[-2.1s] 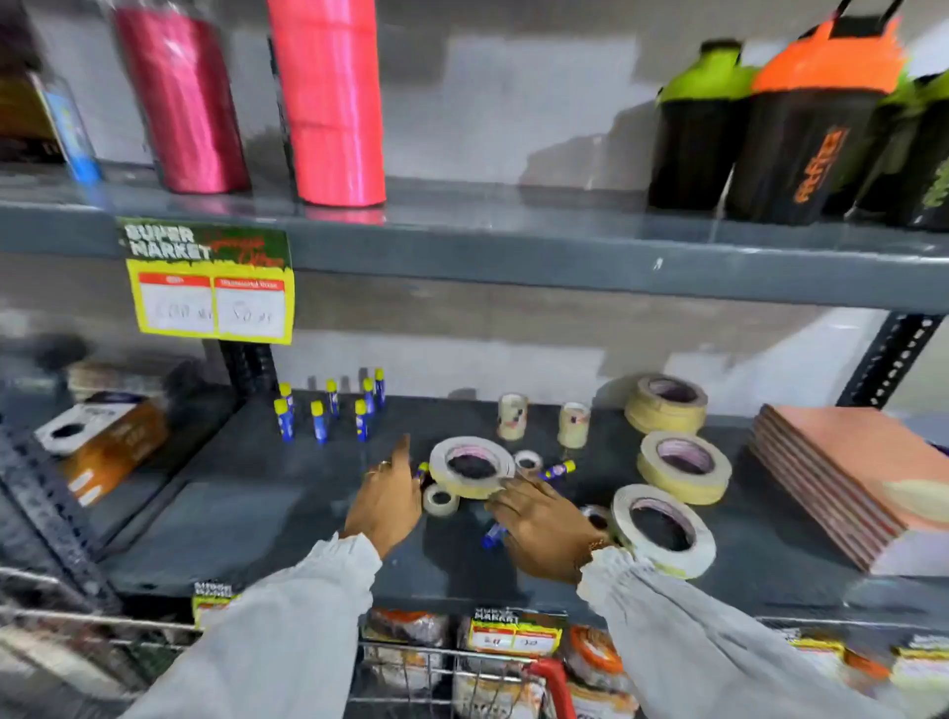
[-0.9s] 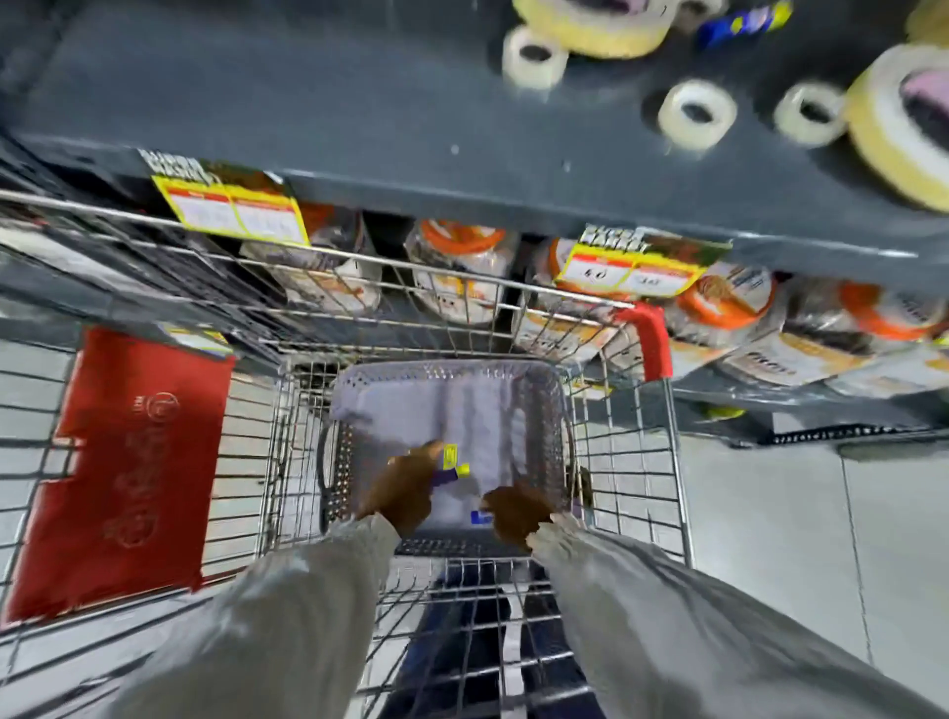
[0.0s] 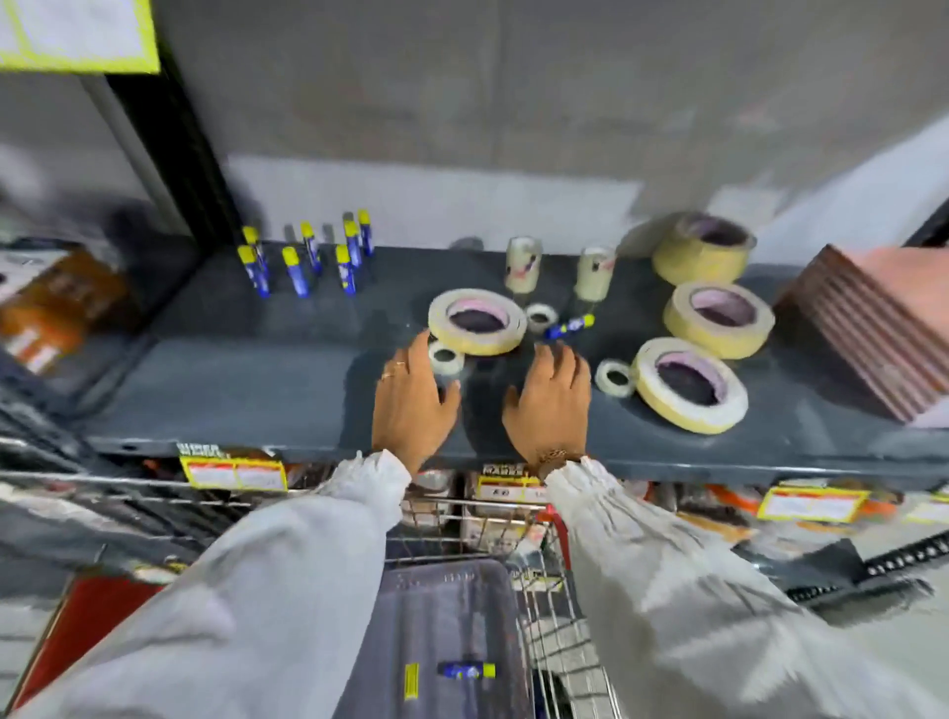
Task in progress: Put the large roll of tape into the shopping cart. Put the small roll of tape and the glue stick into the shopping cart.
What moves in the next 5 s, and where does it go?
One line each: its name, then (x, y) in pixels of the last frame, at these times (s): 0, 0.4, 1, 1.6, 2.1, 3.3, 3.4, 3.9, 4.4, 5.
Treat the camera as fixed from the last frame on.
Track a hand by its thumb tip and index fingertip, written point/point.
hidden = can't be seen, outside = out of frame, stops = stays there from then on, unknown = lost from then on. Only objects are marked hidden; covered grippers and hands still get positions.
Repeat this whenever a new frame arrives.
blue glue stick with yellow cap: (569, 326) (569, 326) (569, 326) (569, 326) (569, 326) (578, 326) (579, 327) (504, 338) (389, 671) hidden
large white and yellow tape roll: (477, 322) (465, 319) (463, 330) (444, 642) (449, 705) hidden hidden (456, 687) stops
small clear tape roll: (445, 359) (440, 355) (428, 383) (377, 684) outside hidden hidden hidden outside outside
small clear tape roll: (615, 378) (615, 378) (615, 378) (615, 378) (615, 378) hidden hidden (559, 360) (502, 568) outside
left hand: (453, 383)/(423, 334) (445, 360)/(413, 310) (432, 400)/(413, 342) (384, 684)/(363, 636) (366, 670)/(373, 623) (579, 337)/(571, 316) (576, 333)/(568, 322) (496, 348)/(492, 334) (385, 683)/(385, 683) (380, 613)/(398, 586)
right hand: (520, 393)/(543, 352) (476, 346)/(470, 304) (475, 390)/(463, 357) outside/(434, 705) (467, 693)/(470, 643) (598, 370)/(596, 343) (601, 370)/(597, 341) (537, 388)/(565, 337) (448, 708)/(447, 654) (458, 609)/(448, 582)

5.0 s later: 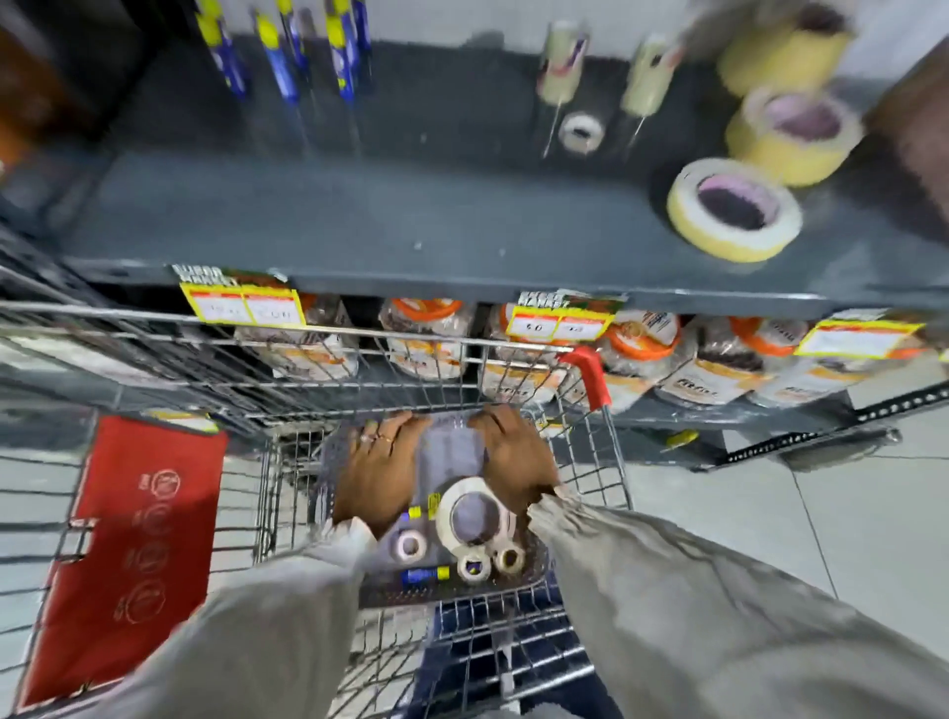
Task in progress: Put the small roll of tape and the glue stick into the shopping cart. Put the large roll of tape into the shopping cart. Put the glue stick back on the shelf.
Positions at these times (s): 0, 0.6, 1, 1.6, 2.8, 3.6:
blue glue stick with yellow cap: (405, 519) (405, 519) (405, 519) (405, 519) (358, 488) (169, 115)
blue glue stick with yellow cap: hidden hidden hidden hidden (399, 514) (273, 113)
large white and yellow tape roll: (734, 208) (739, 213) (704, 192) (475, 414) (462, 457) (462, 457)
small clear tape roll: (581, 133) (582, 125) (601, 150) (414, 447) (345, 555) (345, 555)
left hand: (414, 438)/(427, 417) (589, 162)/(603, 114) (593, 157)/(608, 140) (413, 458)/(412, 444) (342, 502)/(345, 486) (197, 155)/(173, 142)
right hand: (487, 438)/(476, 415) (654, 198)/(689, 176) (661, 212)/(668, 173) (483, 478)/(470, 456) (377, 540)/(400, 521) (279, 139)/(277, 106)

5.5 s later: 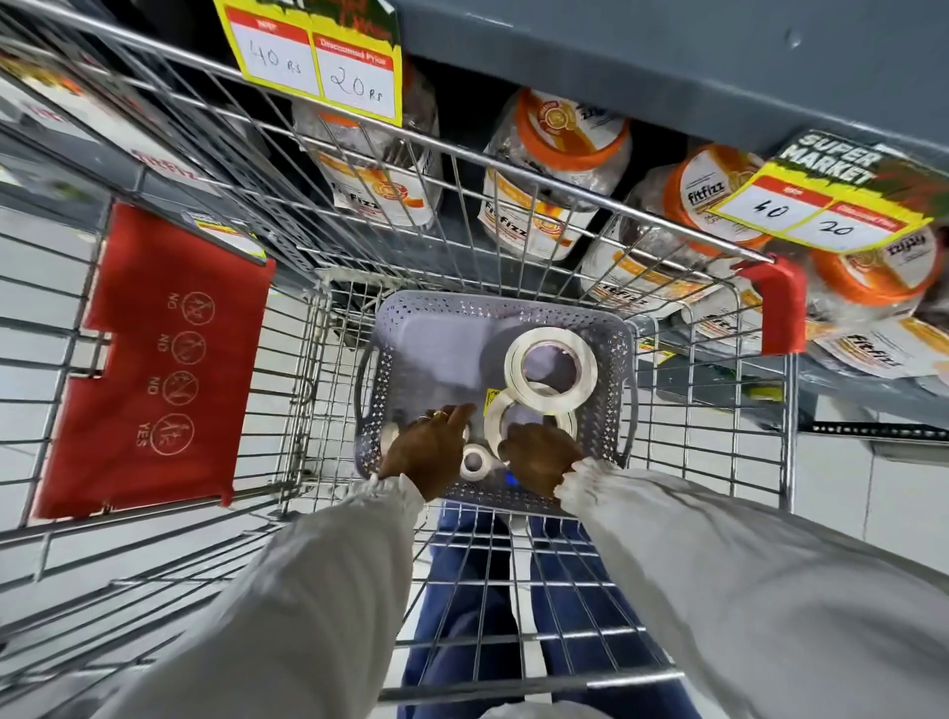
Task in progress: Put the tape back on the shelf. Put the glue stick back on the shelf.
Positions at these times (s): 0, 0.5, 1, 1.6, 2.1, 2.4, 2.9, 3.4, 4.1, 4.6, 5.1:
blue glue stick with yellow cap: hidden hidden (490, 369) outside outside outside stops
large white and yellow tape roll: (528, 426) (528, 426) (528, 426) (528, 426) (528, 426) (528, 426) (528, 426) (523, 425) (507, 144) outside outside
large white and yellow tape roll: (550, 369) (550, 369) (550, 369) (550, 369) (550, 369) (550, 369) (550, 369) (546, 369) outside outside outside
left hand: (458, 436)/(471, 402) (457, 451)/(480, 412) (452, 378)/(438, 344) outside outside outside (484, 391)/(495, 370) (528, 439)/(530, 423) (561, 240)/(521, 294) outside outside

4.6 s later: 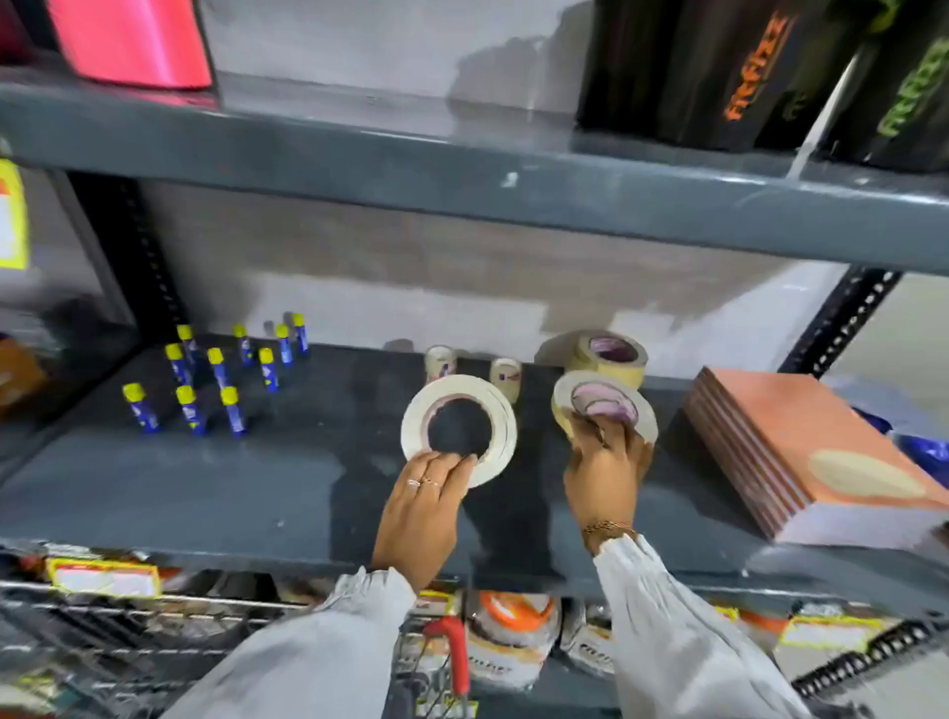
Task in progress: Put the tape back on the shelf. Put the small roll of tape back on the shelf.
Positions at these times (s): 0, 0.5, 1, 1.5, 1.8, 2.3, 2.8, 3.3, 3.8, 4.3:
large white and yellow tape roll: (458, 430) (517, 383) (603, 395) (626, 406) stops
large white and yellow tape roll: (603, 411) (613, 414) (620, 428) stops
small clear tape roll: outside outside outside outside outside outside outside (407, 571) (424, 422) (434, 441)
small clear tape roll: outside outside outside outside outside outside outside (303, 592) (332, 419) (428, 424)
left hand: (440, 507)/(463, 467) (506, 451)/(521, 410) (580, 432)/(611, 405) (593, 433)/(600, 395) (482, 457)/(480, 429) (238, 707)/(246, 680) outside outside (341, 431)/(325, 387) (430, 435)/(418, 383)
right hand: (582, 467)/(572, 415) (604, 465)/(591, 422) (639, 448)/(664, 428) (648, 439)/(661, 432) (531, 469)/(542, 441) outside outside outside (393, 435)/(438, 393) (440, 442)/(473, 402)

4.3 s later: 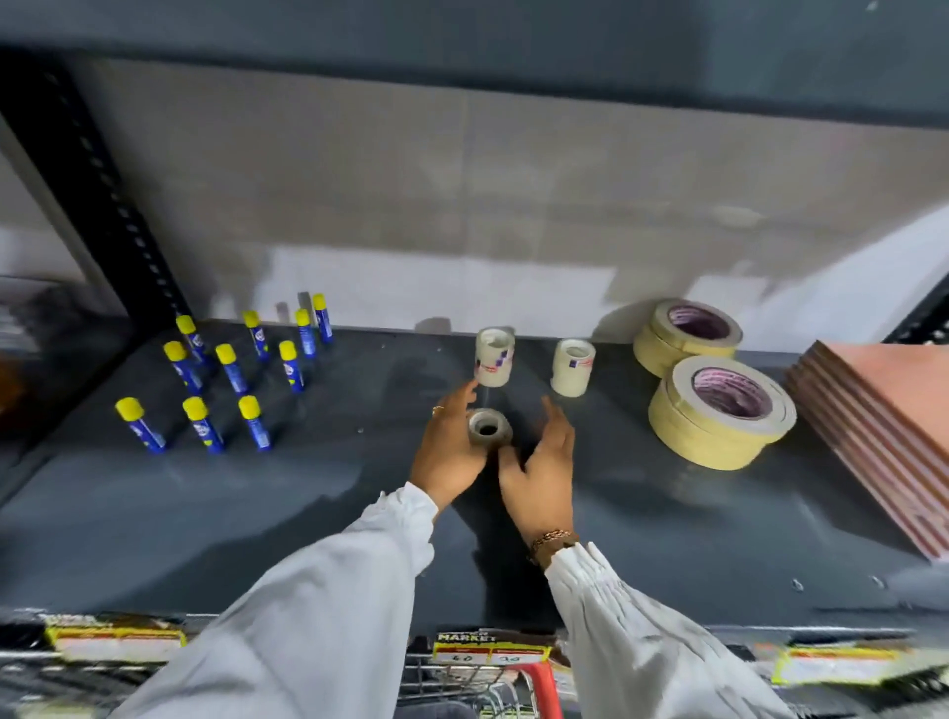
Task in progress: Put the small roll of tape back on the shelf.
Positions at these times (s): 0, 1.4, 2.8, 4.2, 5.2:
small clear tape roll: hidden outside (492, 419) (483, 418) (483, 418)
left hand: (494, 440)/(473, 376) outside (504, 417)/(485, 379) (673, 406)/(686, 401) (654, 372)/(657, 378)
right hand: (508, 450)/(545, 399) outside (532, 417)/(537, 389) (756, 423)/(724, 415) (792, 403)/(789, 398)

